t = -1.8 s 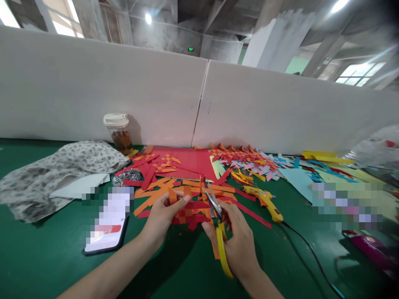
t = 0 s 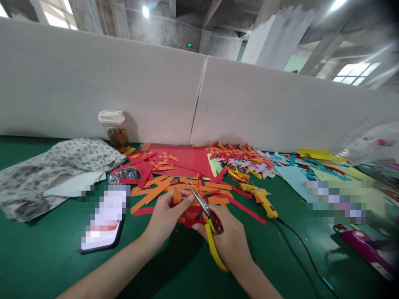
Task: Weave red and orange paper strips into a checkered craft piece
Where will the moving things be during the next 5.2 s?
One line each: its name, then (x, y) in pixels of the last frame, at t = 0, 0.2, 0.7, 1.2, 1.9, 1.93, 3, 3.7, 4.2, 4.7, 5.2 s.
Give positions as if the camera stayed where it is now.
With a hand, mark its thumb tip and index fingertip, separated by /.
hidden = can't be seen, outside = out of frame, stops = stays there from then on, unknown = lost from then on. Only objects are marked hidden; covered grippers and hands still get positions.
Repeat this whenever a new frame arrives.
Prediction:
yellow and red handled scissors: (209, 221) (210, 220) (210, 220) (213, 217) (231, 211) (231, 211) (233, 214) (240, 213) (242, 213) (238, 214) (236, 215)
red and orange woven paper piece: (190, 213) (190, 212) (191, 214) (187, 209) (190, 209) (190, 209) (185, 209) (176, 210) stops
long orange paper strip: hidden hidden hidden hidden (209, 234) (209, 234) (209, 232) (212, 240) (202, 212) (180, 163) (219, 205)
left hand: (194, 196)/(192, 198) (194, 196)/(192, 198) (197, 201)/(194, 204) (191, 193)/(188, 195) (191, 198)/(185, 192) (191, 200)/(185, 192) (187, 202)/(184, 202) (223, 260)/(214, 233) (202, 218)/(202, 221) (166, 163)/(165, 164) (203, 219)/(212, 224)
right hand: (200, 222)/(206, 210) (200, 222)/(205, 210) (202, 220)/(206, 210) (204, 215)/(211, 202) (217, 203)/(217, 200) (217, 203)/(218, 200) (212, 212)/(219, 204) (221, 205)/(227, 200) (222, 206)/(229, 200) (219, 207)/(225, 201) (219, 207)/(223, 203)

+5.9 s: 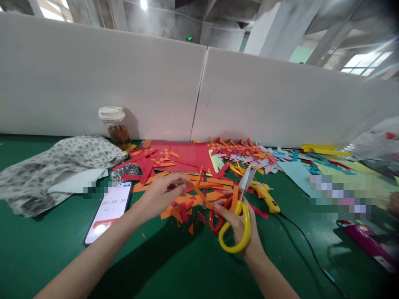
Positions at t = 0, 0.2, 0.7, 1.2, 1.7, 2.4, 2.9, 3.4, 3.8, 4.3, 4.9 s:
yellow and red handled scissors: (236, 208) (233, 209) (228, 212) (219, 219) (226, 216) (225, 217) (223, 218) (223, 221) (222, 222) (222, 221) (228, 217)
long orange paper strip: (206, 201) (203, 204) (192, 212) (196, 233) (195, 223) (194, 228) (195, 233) (195, 232) (194, 233) (194, 232) (196, 229)
left hand: (184, 186)/(192, 186) (182, 186)/(188, 186) (182, 190)/(185, 191) (194, 218)/(198, 215) (170, 166)/(169, 170) (203, 214)/(200, 217) (200, 216)/(201, 220) (196, 217)/(203, 222) (196, 217)/(201, 222) (194, 217)/(200, 224) (205, 218)/(202, 222)
right hand: (217, 203)/(224, 197) (214, 205)/(221, 197) (208, 211)/(214, 201) (200, 221)/(206, 212) (206, 215)/(214, 205) (205, 214)/(213, 205) (205, 217)/(209, 208) (207, 218)/(209, 210) (207, 221)/(207, 212) (207, 219)/(207, 211) (211, 213)/(214, 206)

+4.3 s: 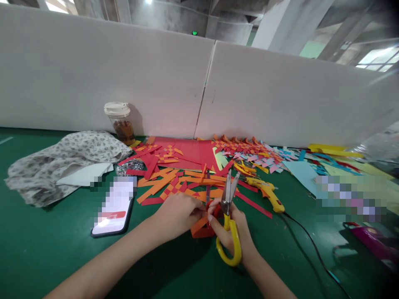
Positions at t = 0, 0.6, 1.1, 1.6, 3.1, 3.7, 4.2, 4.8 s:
yellow and red handled scissors: (226, 218) (232, 214) (238, 211) (217, 208) (219, 207) (219, 206) (218, 207) (228, 202)
long orange paper strip: (199, 228) (200, 225) (199, 218) (193, 209) (197, 212) (193, 211) (192, 212) (192, 206)
left hand: (198, 213)/(204, 220) (209, 214)/(206, 218) (206, 205)/(204, 209) (195, 190)/(199, 189) (203, 195)/(202, 197) (200, 196)/(202, 193) (199, 195)/(199, 193) (196, 192)/(195, 188)
right hand: (211, 216)/(212, 207) (215, 209)/(219, 203) (218, 203)/(226, 197) (218, 210)/(216, 195) (217, 208)/(218, 190) (214, 206)/(217, 187) (215, 209)/(217, 187) (221, 203)/(226, 186)

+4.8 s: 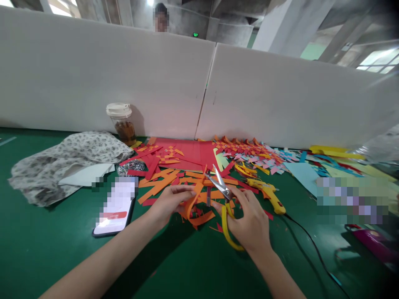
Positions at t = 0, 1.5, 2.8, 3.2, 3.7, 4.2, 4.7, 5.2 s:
yellow and red handled scissors: (229, 203) (215, 209) (215, 209) (215, 210) (216, 211) (215, 212) (226, 208) (225, 210)
long orange paper strip: (193, 208) (202, 214) (204, 217) (200, 219) (197, 215) (192, 215) (195, 218) (200, 223)
left hand: (197, 194)/(196, 189) (198, 193)/(196, 190) (204, 201)/(201, 192) (205, 200)/(201, 196) (203, 201)/(201, 197) (201, 201)/(198, 193) (206, 203)/(204, 207) (206, 210)/(208, 215)
right hand: (222, 204)/(227, 187) (216, 212)/(215, 193) (217, 214)/(216, 192) (214, 213)/(215, 195) (210, 213)/(216, 198) (208, 214)/(211, 199) (212, 208)/(211, 198) (209, 215)/(212, 201)

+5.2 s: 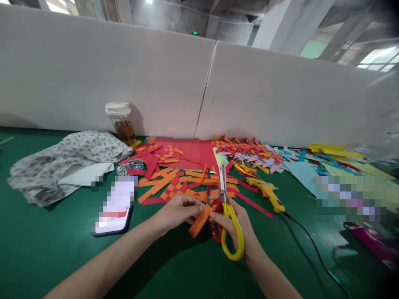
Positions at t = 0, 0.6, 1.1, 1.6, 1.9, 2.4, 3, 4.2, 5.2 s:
long orange paper strip: (200, 222) (198, 227) (203, 225) (203, 226) (203, 225) (203, 226) (204, 217) (210, 212) (208, 214)
left hand: (206, 209)/(208, 214) (212, 214)/(205, 221) (206, 214)/(206, 223) (206, 214)/(207, 224) (202, 217)/(205, 222) (206, 217)/(204, 222) (205, 212)/(209, 212) (201, 217)/(205, 215) (200, 217)/(202, 219)

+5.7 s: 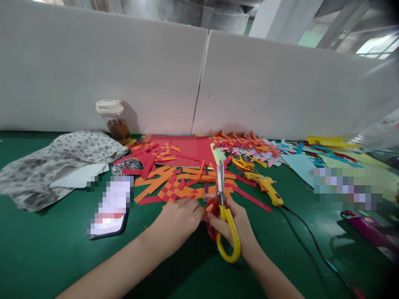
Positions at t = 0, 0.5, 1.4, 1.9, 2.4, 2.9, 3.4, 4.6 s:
yellow and red handled scissors: (221, 211) (222, 210) (213, 204) (215, 203) (214, 203) (212, 206) (212, 206) (214, 202)
long orange paper strip: (207, 210) (204, 215) (195, 201) (202, 203) stops
left hand: (196, 215)/(198, 218) (200, 211)/(199, 216) (191, 186)/(191, 186) (198, 190)/(197, 186) (198, 192)/(197, 188) (196, 192)/(194, 188) (197, 194)/(194, 189) (195, 192)/(190, 186)
right hand: (208, 215)/(207, 198) (206, 215)/(207, 198) (213, 209)/(213, 189) (215, 208)/(215, 187) (216, 209)/(213, 188) (212, 210)/(211, 191) (212, 210)/(210, 192) (215, 204)/(214, 186)

